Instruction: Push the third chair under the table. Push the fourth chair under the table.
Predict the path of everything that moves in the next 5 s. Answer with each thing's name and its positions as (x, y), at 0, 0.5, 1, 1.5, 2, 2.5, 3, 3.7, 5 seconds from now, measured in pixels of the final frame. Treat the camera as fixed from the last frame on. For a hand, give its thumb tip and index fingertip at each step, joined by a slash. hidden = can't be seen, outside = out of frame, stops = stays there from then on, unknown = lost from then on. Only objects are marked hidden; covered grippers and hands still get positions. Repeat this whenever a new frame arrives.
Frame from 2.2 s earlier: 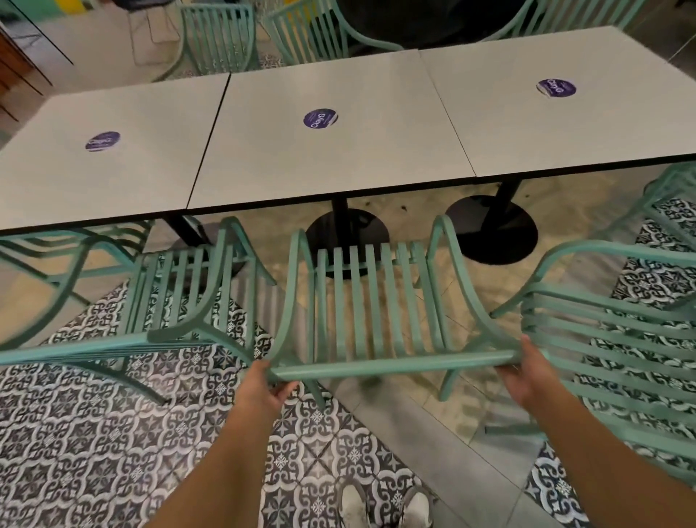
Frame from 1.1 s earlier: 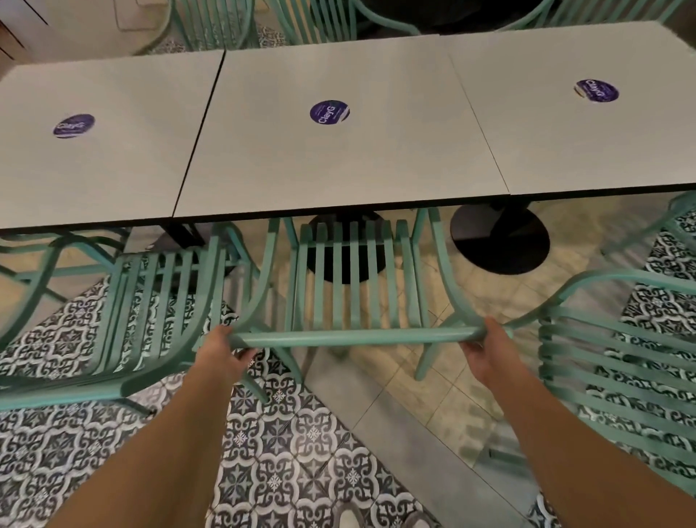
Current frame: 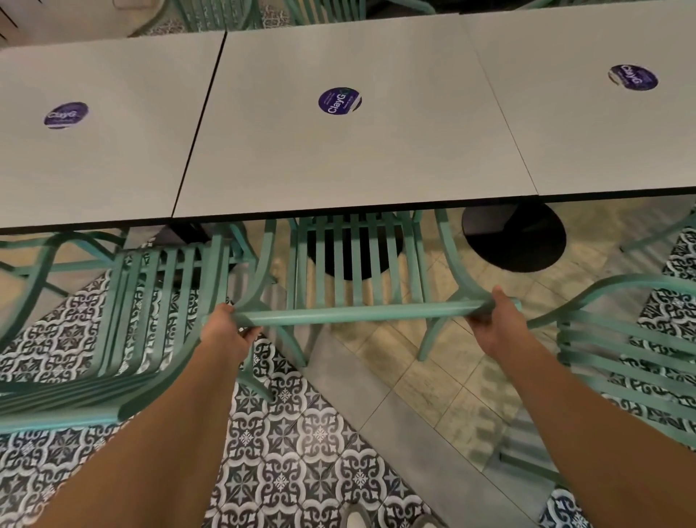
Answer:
mint green slatted armchair: (357, 272) (358, 273) (359, 272) (378, 265) stops
mint green slatted armchair: (636, 359) (636, 359) (636, 359) (636, 359) (636, 359) (636, 359) (636, 359) (636, 359) (640, 411)
left hand: (241, 304)/(241, 313) (241, 305)/(240, 314) (253, 310)/(254, 317) (316, 345)/(317, 347) (669, 523)/(649, 489) outside outside outside outside
right hand: (488, 286)/(483, 295) (490, 286)/(484, 296) (500, 284)/(493, 294) (515, 336)/(509, 336) outside outside outside outside outside

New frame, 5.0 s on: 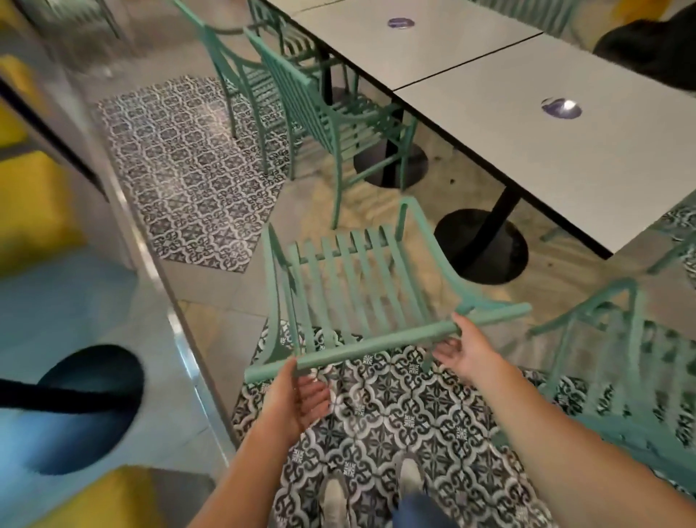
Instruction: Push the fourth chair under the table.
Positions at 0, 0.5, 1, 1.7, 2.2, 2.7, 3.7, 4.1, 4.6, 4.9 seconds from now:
mint green slatted armchair: (353, 299) (353, 308) (377, 307) (370, 295) (370, 301) (373, 285) (373, 271) (395, 256) (401, 253) (409, 255)
left hand: (298, 358)/(315, 379) (296, 348)/(299, 353) (283, 311)/(285, 317) (262, 261)/(262, 265) (259, 239)/(260, 241) (266, 208)/(266, 209) (271, 206)/(275, 210) (298, 187)/(307, 194) (311, 163)/(309, 178) (318, 166)/(317, 176)
right hand: (445, 315)/(440, 325) (475, 311)/(478, 311) (460, 368)/(476, 365) (420, 330)/(419, 336) (377, 358)/(382, 360) (350, 330)/(348, 332) (311, 268)/(337, 278) (348, 253)/(368, 261) (419, 284)/(418, 308) (403, 286)/(408, 295)

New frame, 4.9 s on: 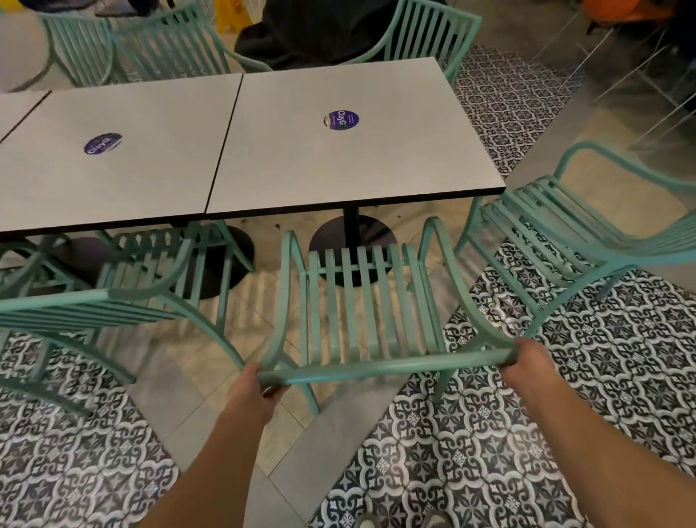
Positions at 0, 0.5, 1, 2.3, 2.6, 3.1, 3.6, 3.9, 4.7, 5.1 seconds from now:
mint green slatted armchair: (368, 318) (368, 280) (363, 255) (353, 247) stops
left hand: (267, 363)/(270, 371) (266, 318)/(265, 330) (269, 290)/(270, 301) (261, 276)/(264, 289) (262, 277)/(266, 289) (261, 278)/(260, 290) (258, 279)/(256, 289) (259, 276)/(257, 290) (261, 279)/(260, 290) (259, 281)/(254, 289)
right hand: (490, 361)/(493, 361) (492, 303)/(490, 304) (474, 279)/(469, 277) (464, 262)/(460, 259) (467, 262)/(462, 261) (464, 263)/(462, 264) (461, 265)/(457, 267) (463, 265)/(459, 267) (464, 265)/(463, 265) (468, 267)/(483, 275)

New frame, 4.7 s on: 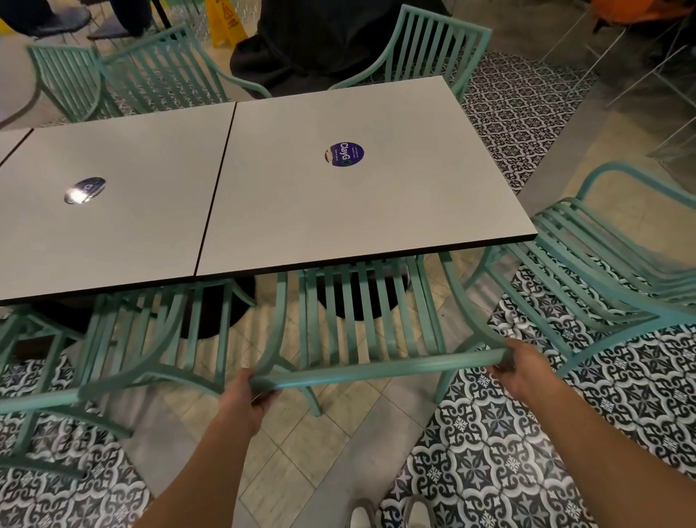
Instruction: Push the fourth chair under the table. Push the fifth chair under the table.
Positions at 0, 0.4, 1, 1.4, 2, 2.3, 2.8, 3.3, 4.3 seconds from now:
mint green slatted armchair: (365, 323) (364, 321) (462, 301) stops
mint green slatted armchair: (604, 278) (604, 278) (604, 278) (604, 278) (604, 278) (604, 278) (604, 278) (687, 249) (675, 238)
left hand: (259, 368)/(258, 377) (255, 375)/(250, 381) (381, 411)/(378, 388) (603, 398)/(600, 373) outside outside outside outside outside
right hand: (501, 344)/(499, 345) (504, 345)/(521, 350) (478, 422)/(481, 391) outside outside outside outside outside outside

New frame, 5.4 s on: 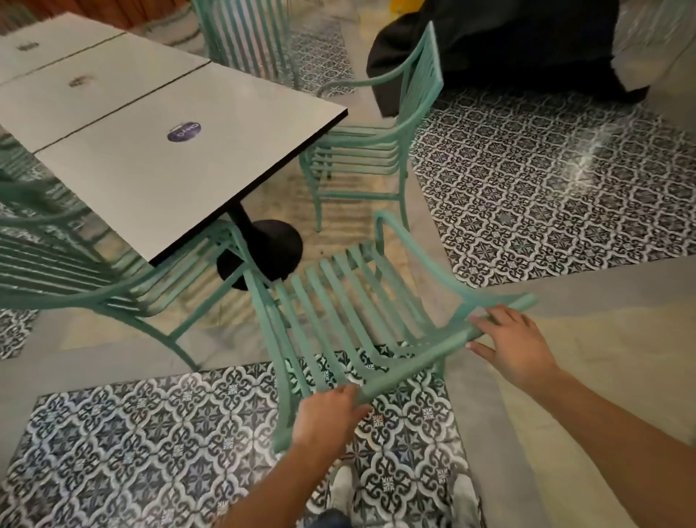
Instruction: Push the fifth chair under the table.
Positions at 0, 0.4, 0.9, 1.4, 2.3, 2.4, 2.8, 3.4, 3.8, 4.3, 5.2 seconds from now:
mint green slatted armchair: (357, 327) (354, 323) (358, 321) (363, 302) (360, 281) (360, 280) (352, 278) (334, 270) (328, 269) stops
left hand: (366, 398)/(350, 387) (278, 425)/(256, 451) (312, 410)/(317, 410) (360, 364)/(364, 367) (355, 323)/(363, 328) (359, 319)/(365, 325) (363, 311)/(364, 313) (330, 289)/(332, 295) (324, 283)/(326, 290) stops
right hand: (469, 346)/(476, 324) (507, 310)/(510, 313) (497, 293)/(492, 288) (488, 234)/(483, 235) (473, 194)/(470, 188) (472, 195)/(469, 191) (460, 197)/(459, 192) (429, 185)/(427, 181) (421, 181)/(420, 179) (420, 181)/(420, 182) (420, 181)/(419, 185)

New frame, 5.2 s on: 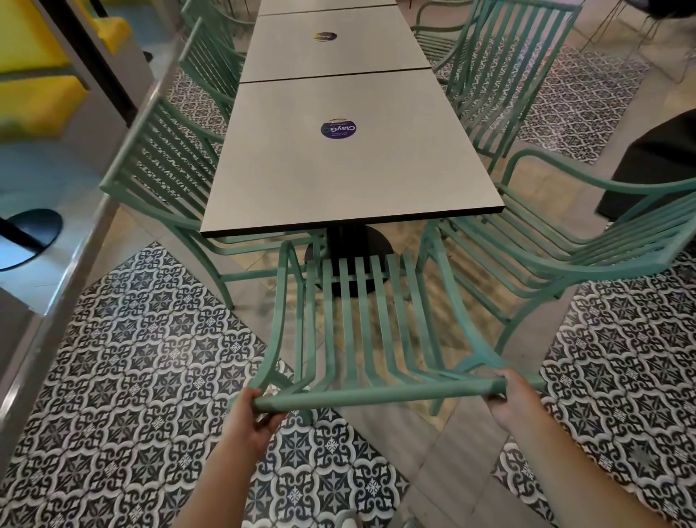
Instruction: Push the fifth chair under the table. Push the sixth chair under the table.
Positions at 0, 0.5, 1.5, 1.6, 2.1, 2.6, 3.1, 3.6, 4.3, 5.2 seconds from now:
mint green slatted armchair: (361, 334) (362, 337) (361, 339) (361, 339) (362, 335) (363, 300) stops
mint green slatted armchair: (552, 248) (552, 248) (552, 248) (552, 248) (552, 248) (552, 248) (552, 248) (552, 248) (550, 232) (557, 214)
left hand: (265, 392)/(271, 393) (261, 400)/(270, 401) (263, 407)/(272, 411) (264, 407)/(272, 410) (256, 407)/(222, 405) (422, 345)/(418, 321) outside/(694, 248) outside outside/(665, 222) outside/(694, 192)
right hand: (491, 370)/(493, 368) (490, 377)/(492, 374) (492, 378)/(493, 375) (492, 378)/(491, 375) (507, 377)/(511, 383) (643, 376)/(669, 353) outside outside outside outside

